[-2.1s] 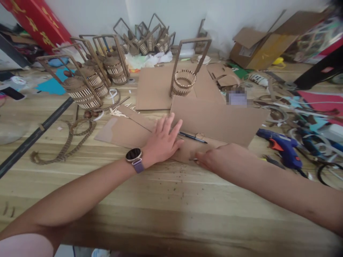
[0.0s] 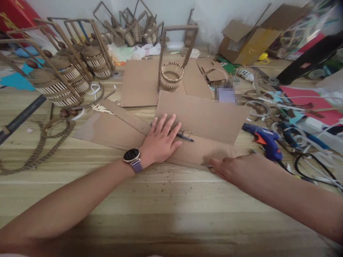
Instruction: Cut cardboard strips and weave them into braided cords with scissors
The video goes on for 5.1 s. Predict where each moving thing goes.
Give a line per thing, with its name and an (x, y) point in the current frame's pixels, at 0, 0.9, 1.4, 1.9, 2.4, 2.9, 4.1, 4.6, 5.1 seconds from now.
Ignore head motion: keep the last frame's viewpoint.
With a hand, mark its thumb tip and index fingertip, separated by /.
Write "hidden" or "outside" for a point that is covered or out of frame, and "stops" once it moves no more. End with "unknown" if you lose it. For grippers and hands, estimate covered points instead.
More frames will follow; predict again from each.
yellow and black utility knife: (211, 166) (212, 166) (220, 170) (231, 174) (245, 180) (258, 181) (202, 164) (227, 169) (259, 176)
left hand: (180, 142)/(180, 124) (209, 151)/(211, 137) unknown
right hand: (230, 166)/(217, 170) (226, 165)/(216, 166) (243, 172)/(231, 175) (256, 176)/(233, 173) (267, 181)/(257, 184) (267, 183)/(275, 186) (210, 162)/(209, 164) unknown

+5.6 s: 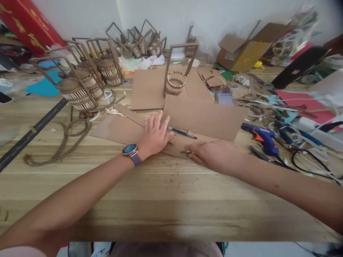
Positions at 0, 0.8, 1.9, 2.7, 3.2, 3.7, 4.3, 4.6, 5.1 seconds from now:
yellow and black utility knife: (191, 152) (198, 156) (219, 163) (205, 166) (190, 162) (197, 149) (210, 152) (214, 151) (240, 150)
large cardboard sheet with flap: (177, 134) (177, 134) (171, 136) (179, 143) stops
long cardboard strip: (137, 119) (137, 119) (137, 119) (137, 119) (158, 133) (152, 134) stops
right hand: (191, 153)/(195, 155) (205, 154)/(204, 159) (211, 163)/(219, 167) (199, 167)/(204, 169) (185, 165)/(177, 161) (192, 151)/(191, 149) (189, 158)/(188, 159) (193, 155)/(189, 160) (218, 153)/(209, 157)

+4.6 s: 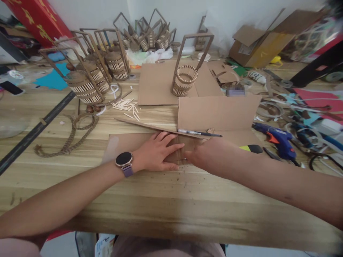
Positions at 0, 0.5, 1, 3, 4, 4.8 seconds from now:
yellow and black utility knife: (225, 151) (254, 153) (246, 152) (196, 158) (216, 156) (196, 158)
left hand: (179, 170)/(183, 145) (178, 169)/(185, 148) (180, 168)/(186, 148) (158, 179)/(162, 149) (161, 175)/(166, 151) (153, 182)/(156, 152)
right hand: (202, 155)/(196, 159) (228, 154)/(219, 158) (241, 152)/(242, 153) (180, 163)/(179, 165) (217, 154)/(209, 153) (180, 167)/(173, 170)

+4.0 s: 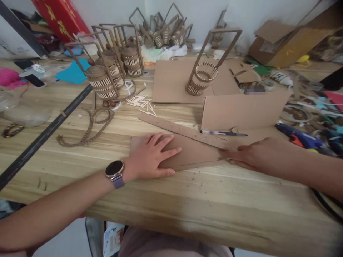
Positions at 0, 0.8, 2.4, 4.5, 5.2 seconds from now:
yellow and black utility knife: (233, 159) (214, 160) (216, 167) hidden (209, 165)
left hand: (175, 173)/(180, 149) (167, 179)/(170, 150) (171, 184)/(175, 154) (171, 159)/(175, 147) (176, 161)/(182, 144)
right hand: (234, 156)/(225, 155) (195, 167)/(187, 169) (201, 168)/(197, 169) unknown

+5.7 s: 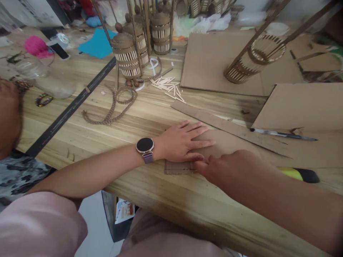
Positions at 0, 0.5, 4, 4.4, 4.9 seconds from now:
yellow and black utility knife: (268, 173) (247, 173) (273, 137) (216, 115) (229, 116)
large cardboard sheet with flap: (260, 147) (260, 147) (266, 143) (268, 145) (253, 145)
left hand: (202, 159)/(212, 143) (202, 155)/(213, 142) (207, 175)/(211, 139) (209, 176)/(215, 141) (182, 159)/(197, 138)
right hand: (224, 171)/(205, 171) (218, 172)/(204, 170) (248, 136)/(253, 136) (210, 124)/(208, 112) (333, 181)/(300, 165)

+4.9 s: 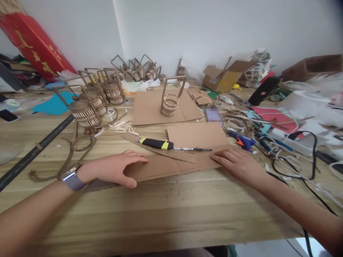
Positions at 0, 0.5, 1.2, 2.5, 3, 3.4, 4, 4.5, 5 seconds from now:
yellow and black utility knife: (156, 143) (156, 143) (156, 143) (156, 143) (139, 142) (152, 126) (222, 170) (243, 180) (255, 189)
large cardboard sheet with flap: (174, 155) (173, 147) (170, 146) (159, 169) (163, 162) stops
left hand: (135, 182)/(147, 162) (142, 149)/(140, 155) (145, 151)/(142, 145) (141, 190)/(158, 180) (148, 195)/(160, 183) (152, 183)/(162, 173) (149, 179)/(161, 171) (159, 184)/(162, 173) (171, 179)/(163, 174)

